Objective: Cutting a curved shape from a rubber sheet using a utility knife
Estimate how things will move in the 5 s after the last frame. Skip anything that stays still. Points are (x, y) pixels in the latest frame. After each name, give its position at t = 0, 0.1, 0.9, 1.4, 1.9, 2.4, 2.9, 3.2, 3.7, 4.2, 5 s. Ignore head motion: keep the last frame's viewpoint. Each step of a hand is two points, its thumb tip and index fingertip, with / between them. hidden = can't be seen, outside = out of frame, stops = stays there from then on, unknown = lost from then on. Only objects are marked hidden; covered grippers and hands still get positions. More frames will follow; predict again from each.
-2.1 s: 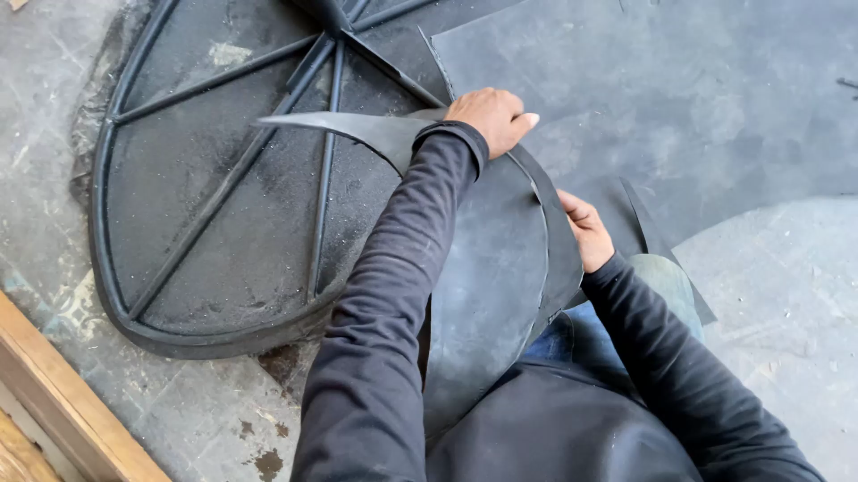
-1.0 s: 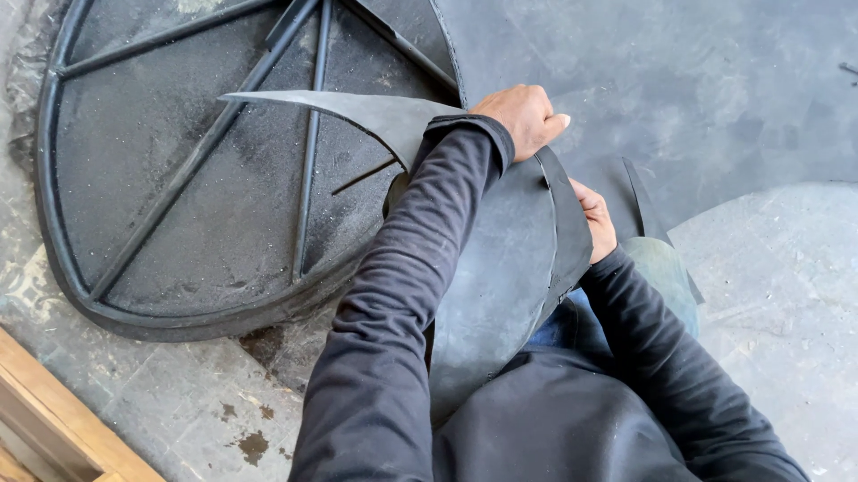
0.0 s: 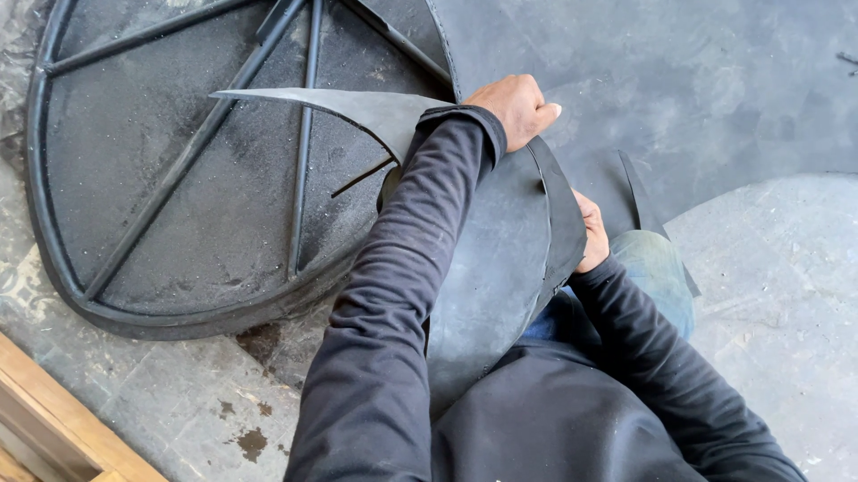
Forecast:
crescent-shaped rubber piece: (496, 234) (496, 235) (496, 229) (478, 213) (481, 219) (486, 216) (489, 211) (491, 210) (489, 207) (490, 205) (494, 183)
yellow and black utility knife: hidden hidden hidden (564, 236) (551, 238) (549, 244) (546, 248) (545, 251) (542, 257) (541, 261) hidden
left hand: (544, 111)/(509, 125) (543, 110)/(509, 125) (541, 102)/(505, 118) (526, 80)/(508, 95) (542, 99)/(509, 126) (534, 101)/(510, 125) (537, 92)/(506, 116) (535, 94)/(504, 116) (531, 93)/(502, 115) (529, 93)/(502, 113) (500, 47)/(476, 73)
right hand: (553, 215)/(546, 185) (552, 217)/(547, 187) (554, 223)/(547, 213) (530, 173)/(524, 170) (532, 169)/(525, 166) (533, 173)/(526, 172) (534, 176)/(525, 174) (535, 179)/(527, 176) (536, 184)/(526, 178) (537, 192)/(527, 184) (546, 157)/(533, 143)

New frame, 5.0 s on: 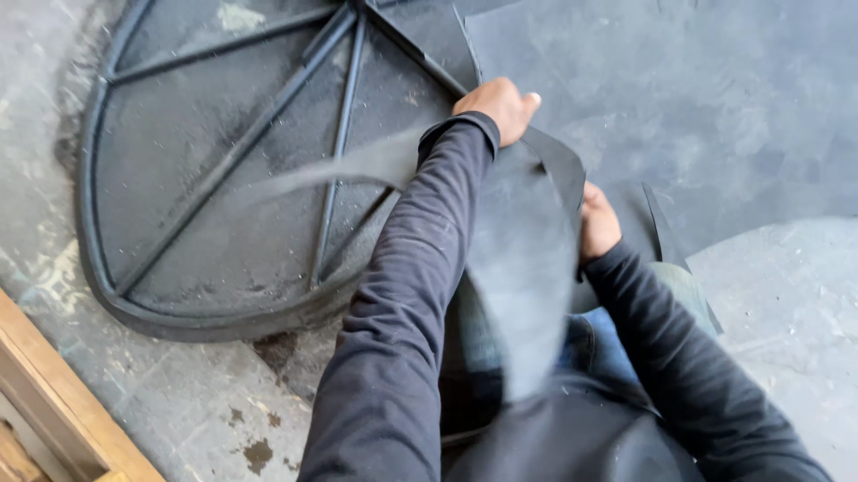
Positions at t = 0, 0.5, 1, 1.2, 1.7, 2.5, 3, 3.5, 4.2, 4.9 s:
crescent-shaped rubber piece: (516, 221) (489, 214) (503, 192) (530, 111) (499, 236) (504, 234) (510, 231) (510, 227) (509, 227) (505, 221)
small curved rubber offcut: hidden hidden hidden hidden (547, 191) (556, 184) (559, 183) (557, 180) (553, 175) (549, 172)
left hand: (531, 98)/(505, 119) (503, 108)/(490, 133) (528, 81)/(504, 110) (519, 10)/(494, 39) (541, 139)/(520, 158) (549, 136)/(520, 163) (549, 136)/(518, 163) (547, 133)/(518, 159) (542, 131)/(512, 155) (537, 128)/(507, 153)
right hand: (567, 200)/(554, 185) (539, 174)/(532, 166) (567, 135)/(558, 136) (581, 102)/(572, 105) (547, 213)/(544, 219) (552, 217)/(549, 223) (554, 216)/(553, 222) (555, 215)/(551, 221) (558, 218)/(551, 224) (562, 223)/(546, 224)

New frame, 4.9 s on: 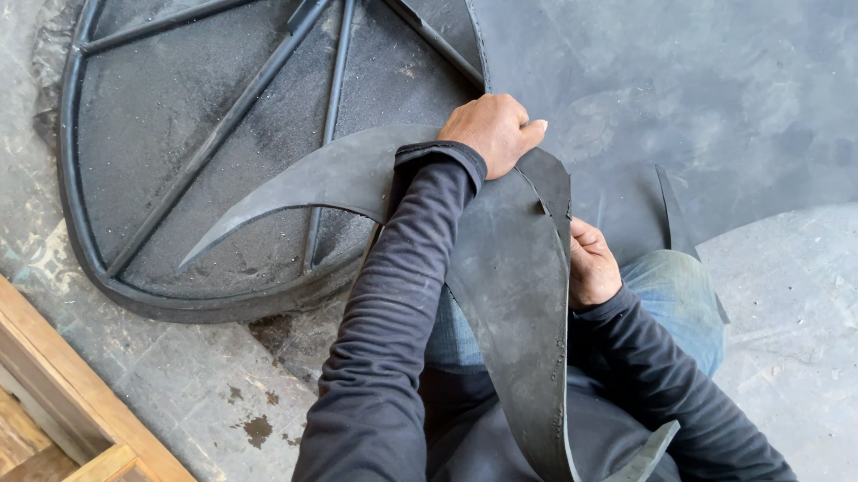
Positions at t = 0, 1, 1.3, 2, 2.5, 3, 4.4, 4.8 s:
crescent-shaped rubber piece: (499, 230) (503, 251) (505, 250) (506, 248) (508, 248) (507, 248) (502, 247) (501, 256)
yellow and black utility knife: hidden hidden hidden hidden hidden hidden (577, 297) (687, 351)
left hand: (538, 131)/(504, 156) (562, 134)/(531, 161) (561, 137)/(530, 163) (554, 139)/(530, 161) (551, 141)/(528, 161) (549, 142)/(527, 162) (547, 139)/(520, 160) (557, 133)/(514, 142)
right hand: (562, 231)/(545, 231) (560, 214)/(544, 214) (560, 208)/(551, 213) (565, 222)/(550, 219) (566, 229)/(548, 217) (568, 239)/(548, 223) (577, 269)/(557, 277) (705, 311)/(683, 315)

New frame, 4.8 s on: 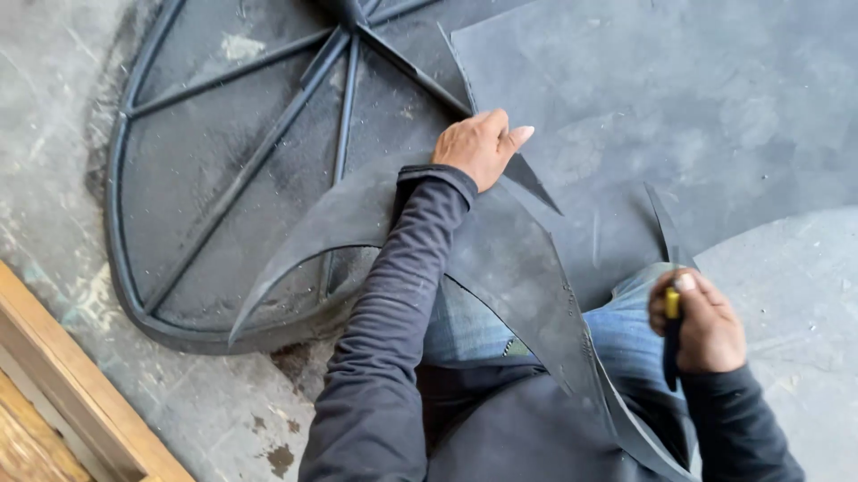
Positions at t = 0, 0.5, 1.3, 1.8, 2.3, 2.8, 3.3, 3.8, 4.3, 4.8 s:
crescent-shaped rubber piece: (489, 244) (502, 241) (533, 277) (498, 290) (488, 293) (486, 294) (486, 291) (487, 291) (488, 289) (481, 279)
yellow and black utility knife: (672, 319) (711, 338) (773, 358) (593, 284) (548, 268) (548, 272) (545, 266) (549, 271) (573, 292) (637, 271)
left hand: (527, 129)/(492, 141) (537, 173)/(472, 180) (533, 195)/(482, 213) (521, 210)/(491, 224) (518, 212)/(490, 226) (515, 214)/(487, 227) (516, 214)/(487, 227) (517, 211)/(489, 228) (514, 212)/(487, 226) (493, 195)/(471, 211)
right hand: (683, 279)/(664, 285) (728, 312)/(701, 315) (798, 325)/(767, 316) (593, 259)/(577, 270) (540, 251)/(531, 267) (548, 263)/(536, 276) (549, 261)/(535, 271) (555, 268)/(538, 277) (574, 264)/(554, 278) (615, 269)/(607, 277)

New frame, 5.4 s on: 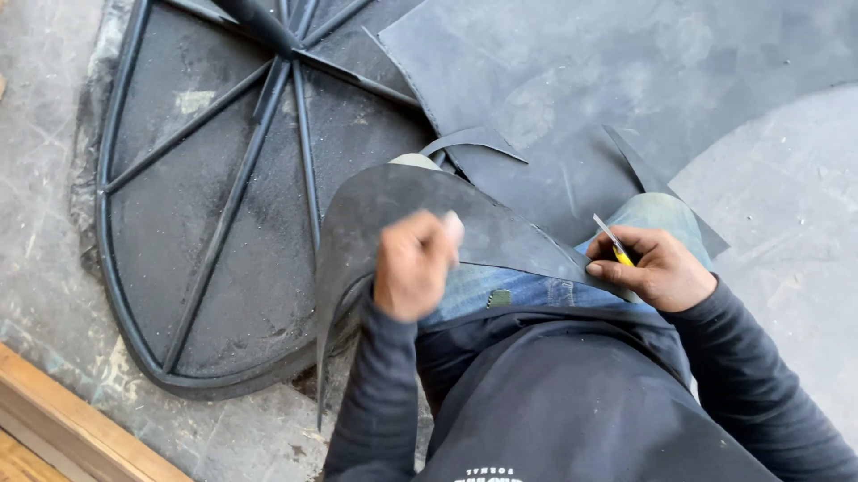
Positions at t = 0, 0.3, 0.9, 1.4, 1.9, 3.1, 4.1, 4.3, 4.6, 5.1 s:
crescent-shaped rubber piece: (442, 208) (427, 212) (398, 190) (399, 188) (394, 181) (322, 181) (317, 170) (330, 178) stops
yellow and black utility knife: (621, 254) (619, 263) (666, 281) (546, 250) (533, 246) (519, 226) (522, 216) (527, 220) (530, 219) (535, 223)
left hand: (454, 228)/(445, 259) (477, 254)/(508, 268) (469, 221)/(476, 217) (481, 221)/(470, 205) (481, 216)/(469, 201) (482, 216)/(468, 201) (485, 212)/(473, 203) (478, 206)/(465, 197) (478, 207)/(463, 195) (465, 206)/(468, 238)
right hand: (594, 272)/(592, 264) (594, 281)/(588, 269) (653, 303)/(648, 248) (546, 274)/(529, 224) (540, 265)/(521, 220) (531, 245)/(511, 206) (532, 235)/(517, 203) (536, 241)/(522, 205) (539, 237)/(525, 204) (544, 242)/(532, 205)

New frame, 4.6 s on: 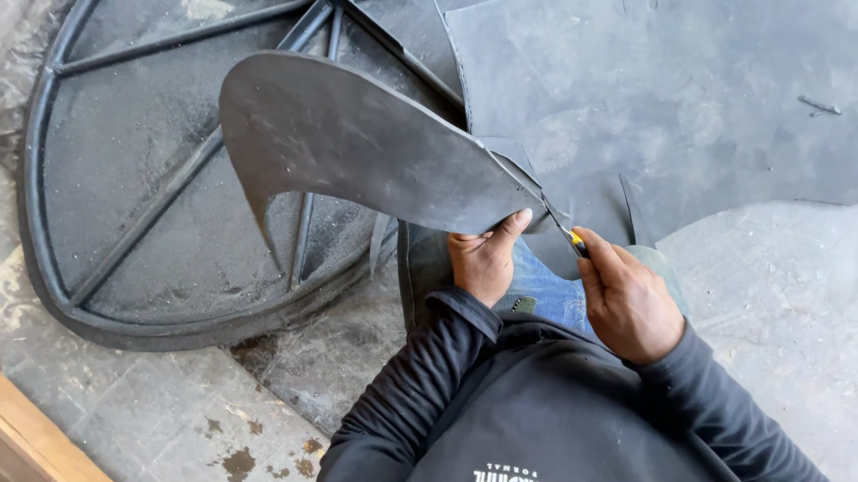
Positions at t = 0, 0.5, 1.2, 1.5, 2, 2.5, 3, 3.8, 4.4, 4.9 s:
crescent-shaped rubber piece: (355, 137) (367, 141) (442, 146) (437, 120) (409, 82) (465, 71) (469, 65) (458, 51) (682, 118) (631, 144)
yellow and black utility knife: (576, 242) (582, 248) (576, 244) (576, 242) (559, 207) (579, 191) (562, 165) (568, 217) (669, 143) (724, 141)
left hand: (524, 218)/(510, 201) (519, 214)/(510, 249) (553, 206)/(537, 183) (556, 195)/(539, 185) (558, 185)/(550, 176) (563, 126)/(544, 114) (593, 151)/(581, 142) (509, 79)/(516, 71) (598, 287)/(579, 282) (435, 325)/(430, 315)
right hand: (583, 264)/(574, 226) (589, 269)/(582, 229) (582, 268)/(574, 226) (581, 263)/(575, 227) (563, 226)/(558, 208) (586, 213)/(583, 188) (565, 186)/(569, 185) (567, 232)/(571, 230) (692, 123)/(659, 126) (687, 157)/(697, 123)

